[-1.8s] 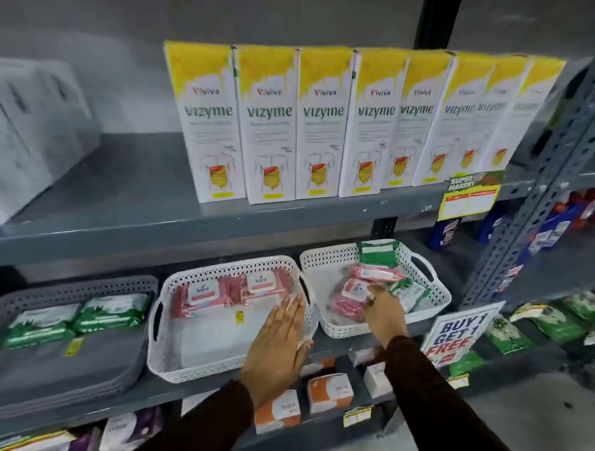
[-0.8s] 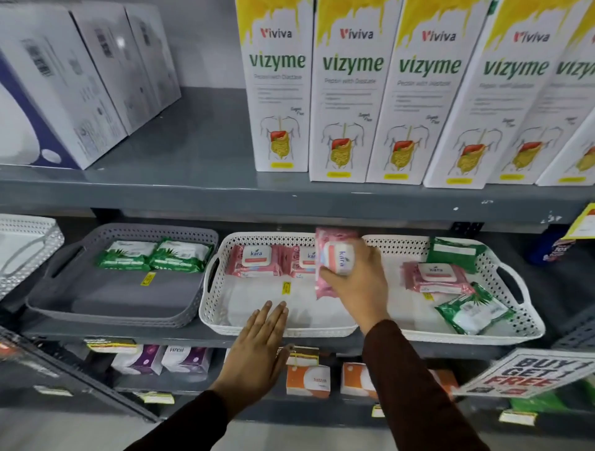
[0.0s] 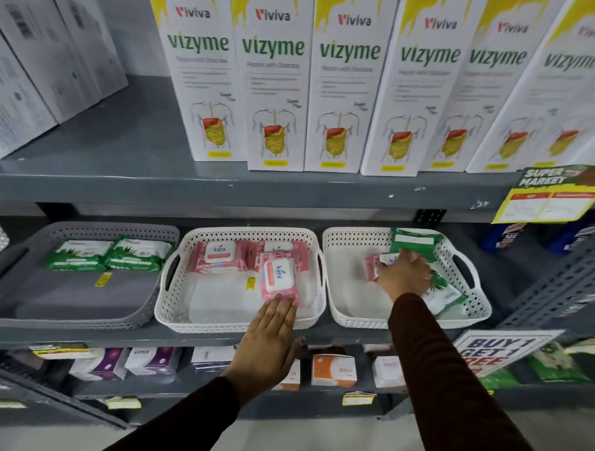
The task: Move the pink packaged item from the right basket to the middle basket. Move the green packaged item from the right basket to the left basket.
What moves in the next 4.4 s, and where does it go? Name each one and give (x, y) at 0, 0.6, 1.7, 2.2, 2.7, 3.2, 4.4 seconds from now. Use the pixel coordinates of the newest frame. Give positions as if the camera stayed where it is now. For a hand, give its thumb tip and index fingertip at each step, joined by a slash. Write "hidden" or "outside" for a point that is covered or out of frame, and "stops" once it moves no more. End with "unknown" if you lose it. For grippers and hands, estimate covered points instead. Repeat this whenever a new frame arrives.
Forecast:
pink Kara wipes pack: (386, 266) (360, 277) (225, 278) stops
green and white wipes pack: (441, 293) (441, 293) (441, 293) (441, 288) (373, 287) (345, 247) (131, 276)
left hand: (301, 339)/(293, 306) (297, 337)/(292, 305) (219, 340)/(222, 312) (317, 337)/(314, 309) (328, 336)/(323, 306) (236, 336)/(236, 313) (128, 330)/(133, 306)
right hand: (379, 265)/(401, 257) (356, 287)/(369, 268) (254, 262)/(253, 257) (401, 286)/(430, 279) (368, 308)/(392, 281) (332, 263)/(358, 241) (164, 258)/(162, 248)

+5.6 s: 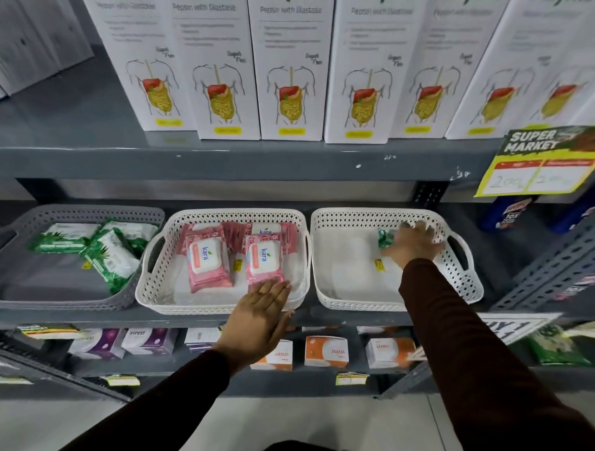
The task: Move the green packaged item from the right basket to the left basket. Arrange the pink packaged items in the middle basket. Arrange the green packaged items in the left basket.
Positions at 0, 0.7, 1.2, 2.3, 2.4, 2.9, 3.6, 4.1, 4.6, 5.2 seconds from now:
pink Kara wipes pack: (207, 259) (207, 259) (207, 259) (207, 259) (207, 259) (207, 259) (207, 259) (200, 279) (203, 271) (209, 270)
green and white wipes pack: (398, 239) (359, 246) (212, 227) (50, 255) stops
left hand: (289, 309)/(287, 291) (252, 317)/(255, 293) (167, 317)/(174, 296) (72, 310)/(89, 293) (100, 297)/(114, 281) (228, 239)/(237, 228) (232, 273)/(240, 277) (177, 259)/(168, 269) (177, 260)/(177, 273) (60, 213)/(91, 233)
right hand: (375, 257)/(399, 236) (352, 261)/(373, 241) (200, 251)/(218, 225) (103, 244)/(109, 234) (160, 245)/(164, 232) (230, 269)/(280, 251) (266, 271)/(261, 257) (197, 296)/(204, 291) (218, 254)/(217, 251) (92, 268)/(84, 260)

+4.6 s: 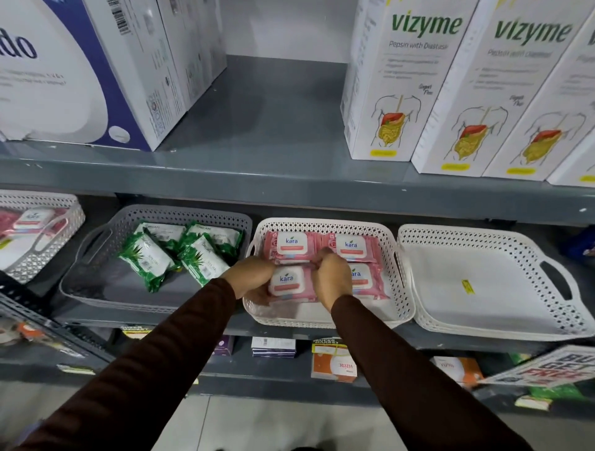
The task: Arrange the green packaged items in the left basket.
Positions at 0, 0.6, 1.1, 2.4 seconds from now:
green and white wipes pack: (147, 259) (147, 259) (144, 275) (155, 267)
left hand: (280, 272)/(278, 285) (175, 219)/(193, 238) (126, 261)/(155, 250) (160, 242)/(166, 224)
right hand: (318, 268)/(314, 264) (205, 277)/(199, 268) (202, 279)/(210, 252) (180, 245)/(195, 227)

